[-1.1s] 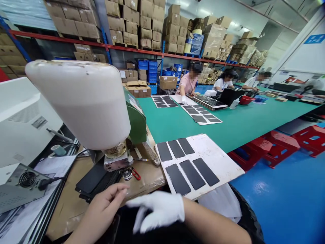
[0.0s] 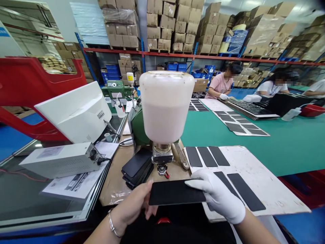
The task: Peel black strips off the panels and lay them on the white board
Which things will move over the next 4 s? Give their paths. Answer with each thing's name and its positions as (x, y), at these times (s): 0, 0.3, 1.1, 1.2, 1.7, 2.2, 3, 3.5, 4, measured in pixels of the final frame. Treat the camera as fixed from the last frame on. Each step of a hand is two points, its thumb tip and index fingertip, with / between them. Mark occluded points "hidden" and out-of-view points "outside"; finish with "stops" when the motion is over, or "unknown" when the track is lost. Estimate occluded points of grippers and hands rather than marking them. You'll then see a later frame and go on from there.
black rectangular panel: (177, 192) (188, 180) (125, 187) (135, 190) (183, 193) (135, 207) (188, 174) (123, 188) (157, 203)
left hand: (153, 179)/(158, 195) (174, 178)/(176, 178) (102, 193)/(103, 204) (122, 199)/(124, 192) (177, 174)/(181, 175) (128, 185)/(132, 178) (170, 170)/(170, 177) (100, 190)/(100, 196) (156, 186)/(158, 197)
right hand: (200, 186)/(187, 183) (210, 169)/(203, 168) (140, 183)/(140, 194) (152, 186)/(153, 197) (187, 175)/(177, 175) (134, 184)/(133, 191) (200, 172)/(198, 175) (135, 184)/(130, 182) (166, 211)/(165, 201)

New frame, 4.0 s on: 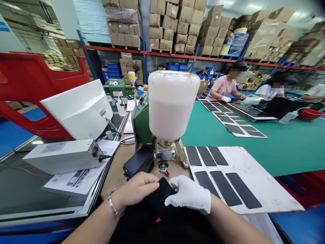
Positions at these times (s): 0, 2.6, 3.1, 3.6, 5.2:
black rectangular panel: (159, 199) (231, 160) stops
small metal scraper tool: hidden hidden hidden (168, 188) (164, 177)
left hand: (159, 181)/(161, 192) (151, 195)/(152, 201) (150, 194)/(152, 196) stops

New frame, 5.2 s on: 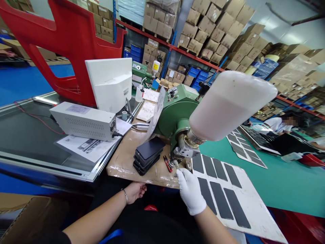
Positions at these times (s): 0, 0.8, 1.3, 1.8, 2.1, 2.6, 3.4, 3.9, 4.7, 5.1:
small metal scraper tool: (178, 169) (179, 169) (179, 169) (181, 173) (184, 167) (186, 165) (189, 167) stops

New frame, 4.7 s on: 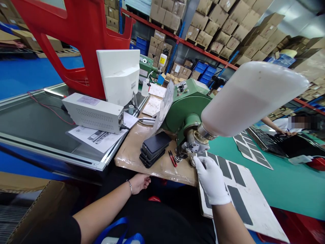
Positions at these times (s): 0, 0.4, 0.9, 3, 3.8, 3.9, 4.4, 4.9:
small metal scraper tool: (197, 160) (196, 159) (197, 159) (189, 155) stops
right hand: (195, 157)/(194, 162) (193, 159)/(199, 162) (195, 158)/(196, 163) (191, 158)/(189, 164) (191, 158)/(190, 162) (190, 158)/(190, 162) (192, 157)/(190, 165) (188, 158)/(191, 163)

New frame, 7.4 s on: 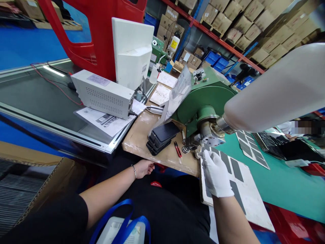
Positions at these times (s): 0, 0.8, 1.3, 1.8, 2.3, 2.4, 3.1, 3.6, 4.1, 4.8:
small metal scraper tool: hidden (204, 153) (200, 159) (201, 153) (201, 158) (202, 158) (203, 177) (209, 177) (205, 174) (211, 171)
left hand: (155, 161)/(157, 163) (156, 161)/(157, 163) (156, 161)/(157, 162) (156, 161)/(157, 162) (156, 161)/(157, 162) (156, 161)/(157, 162) (199, 149)/(196, 151) (207, 139)/(204, 143) (202, 139)/(203, 144) (208, 163)/(214, 164)

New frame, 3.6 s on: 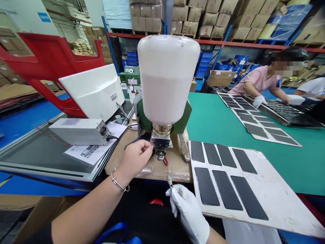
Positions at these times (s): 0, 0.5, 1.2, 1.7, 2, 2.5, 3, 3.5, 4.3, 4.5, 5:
small metal scraper tool: (171, 186) (170, 182) (170, 178) (163, 179) (164, 177) (163, 174) (168, 176) (170, 176) stops
left hand: (153, 147)/(153, 151) (150, 147)/(151, 153) (153, 172)/(159, 172) (152, 178)/(156, 174) (148, 176)/(153, 169) (147, 170)/(144, 179) (153, 149)/(149, 157) (156, 148)/(148, 156) stops
right hand: (172, 188)/(168, 197) (171, 183)/(168, 192) (168, 179)/(165, 187) (162, 181)/(165, 192) (163, 179)/(168, 191) (161, 175)/(164, 184) (167, 178)/(171, 186) (170, 179)/(174, 189) (169, 179)/(173, 188) (169, 178)/(174, 187) (170, 177)/(175, 186)

